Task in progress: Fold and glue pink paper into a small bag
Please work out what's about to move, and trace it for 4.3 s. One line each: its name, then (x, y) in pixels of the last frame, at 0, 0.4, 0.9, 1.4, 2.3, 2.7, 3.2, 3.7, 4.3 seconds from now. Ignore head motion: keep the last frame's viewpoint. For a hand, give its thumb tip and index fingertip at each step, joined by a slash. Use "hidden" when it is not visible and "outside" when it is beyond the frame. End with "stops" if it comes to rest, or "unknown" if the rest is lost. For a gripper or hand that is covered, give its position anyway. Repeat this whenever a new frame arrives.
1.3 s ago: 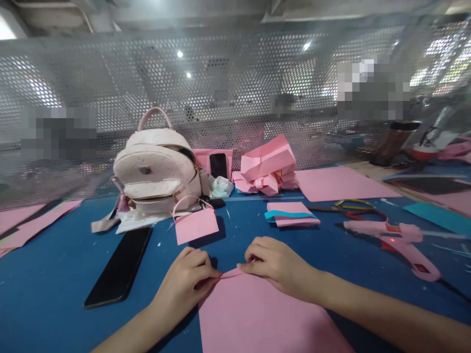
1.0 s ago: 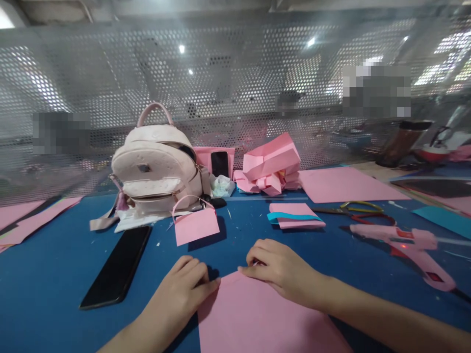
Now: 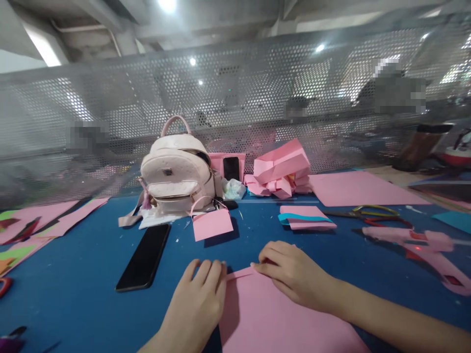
pink paper sheet: (276, 319) (275, 315) (274, 314) (271, 311) (276, 315) (280, 314) (281, 312) (268, 319) (262, 327)
left hand: (217, 282)/(228, 269) (221, 270)/(231, 274) (228, 270)/(237, 267) (251, 260)/(256, 265) (260, 266)/(263, 271) (262, 268)/(263, 272) (246, 272)/(253, 270) (198, 290)/(214, 283) (216, 266)/(222, 274)
right hand: (268, 269)/(255, 272) (268, 258)/(268, 264) (271, 257)/(273, 264) (280, 254)/(282, 261) (274, 261)/(281, 269) (290, 263)/(294, 272) (306, 262)/(304, 271) (309, 266)/(306, 275) (288, 272)/(288, 279)

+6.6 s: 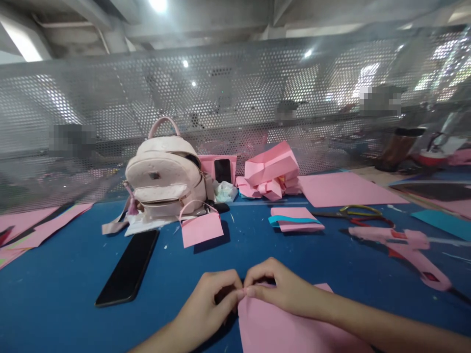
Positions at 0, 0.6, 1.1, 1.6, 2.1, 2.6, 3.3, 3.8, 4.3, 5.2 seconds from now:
pink paper sheet: (291, 328) (291, 329) (289, 329) (290, 330) (291, 331) (286, 326) (284, 324) (282, 319) (281, 320) (277, 317)
left hand: (247, 289)/(239, 306) (250, 286)/(240, 296) (250, 291)/(236, 301) (249, 291)/(237, 302) (248, 291)/(236, 305) (243, 283)/(238, 296) (242, 284)/(227, 298) (244, 281)/(234, 295) (239, 279)/(227, 294) (238, 281)/(227, 292)
right hand: (243, 292)/(244, 302) (243, 286)/(244, 297) (242, 289)/(245, 299) (244, 290)/(245, 300) (245, 287)/(246, 298) (246, 285)/(248, 292) (246, 280)/(252, 288) (244, 273)/(252, 280) (246, 287)/(262, 288) (245, 282)/(263, 285)

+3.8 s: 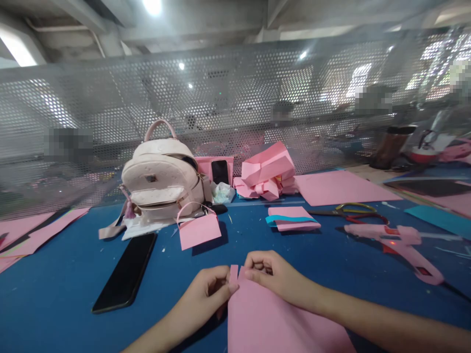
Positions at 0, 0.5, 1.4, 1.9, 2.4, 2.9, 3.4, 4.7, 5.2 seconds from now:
pink paper sheet: (280, 318) (279, 319) (274, 316) (274, 317) (272, 315) (269, 316) (264, 315) (260, 313) (258, 314)
left hand: (242, 281)/(233, 296) (237, 280)/(225, 295) (236, 282)/(225, 293) (237, 287)/(226, 296) (235, 285)/(227, 292) (233, 286)/(223, 295) (232, 292)/(221, 300) (229, 282)/(217, 293) (227, 280)/(215, 291)
right hand: (242, 273)/(250, 281) (244, 288)/(260, 288) (242, 283)/(261, 285) (242, 282)/(261, 282) (243, 279)/(256, 282) (243, 277)/(259, 281) (243, 275)/(252, 279) (244, 275)/(246, 275) (244, 274)/(251, 274)

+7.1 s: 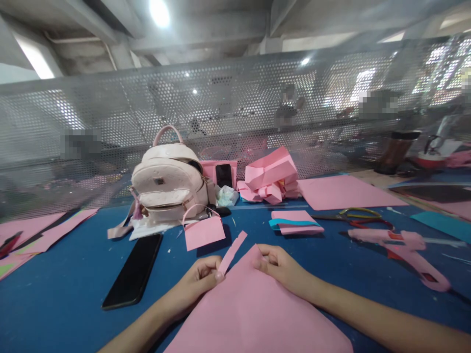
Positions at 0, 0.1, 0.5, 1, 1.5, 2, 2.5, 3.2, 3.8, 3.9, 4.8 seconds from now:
pink paper sheet: (255, 311) (254, 311) (252, 310) (251, 308) (251, 307) (259, 303) (253, 264) (250, 259) stops
left hand: (225, 271)/(215, 281) (224, 267)/(213, 280) (223, 270)/(211, 280) (223, 268)/(215, 282) (220, 261)/(209, 275) (229, 269)/(223, 274) (209, 245)/(204, 255) (217, 257)/(212, 268) (216, 257)/(211, 267) (217, 260)/(211, 268) (216, 262)/(208, 268)
right hand: (251, 264)/(243, 264) (252, 263)/(242, 262) (250, 264)/(241, 260) (253, 260)/(245, 260) (252, 259)/(242, 255) (263, 232)/(261, 253) unknown

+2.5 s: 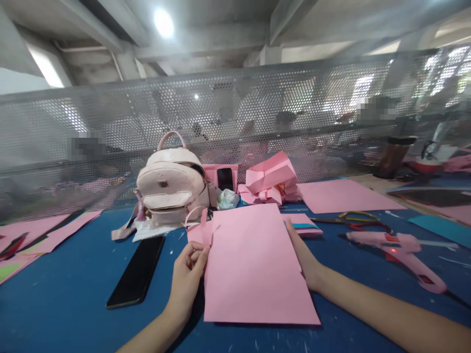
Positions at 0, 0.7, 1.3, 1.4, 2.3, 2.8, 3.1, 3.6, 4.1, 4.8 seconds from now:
left hand: (211, 246)/(206, 256) (219, 257)/(213, 269) (217, 258)/(212, 268) (219, 261)/(213, 268) (218, 263)/(210, 268) (221, 269)/(209, 271) (219, 270)/(208, 271) (218, 265)/(211, 270) (220, 274)/(215, 275) (221, 274)/(216, 275)

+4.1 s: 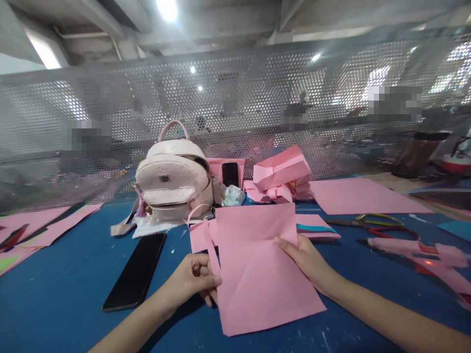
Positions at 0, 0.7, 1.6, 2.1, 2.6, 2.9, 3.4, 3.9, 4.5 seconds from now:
pink paper sheet: (262, 265) (263, 263) (264, 259) (263, 259) (265, 259) (265, 256) stops
left hand: (226, 281)/(219, 281) (227, 282)/(220, 281) (227, 281)/(222, 283) (228, 288)/(220, 288) (229, 293)/(222, 291) (227, 286)/(222, 286) (229, 293)/(218, 291) (229, 296)/(223, 292) (230, 292)/(224, 294)

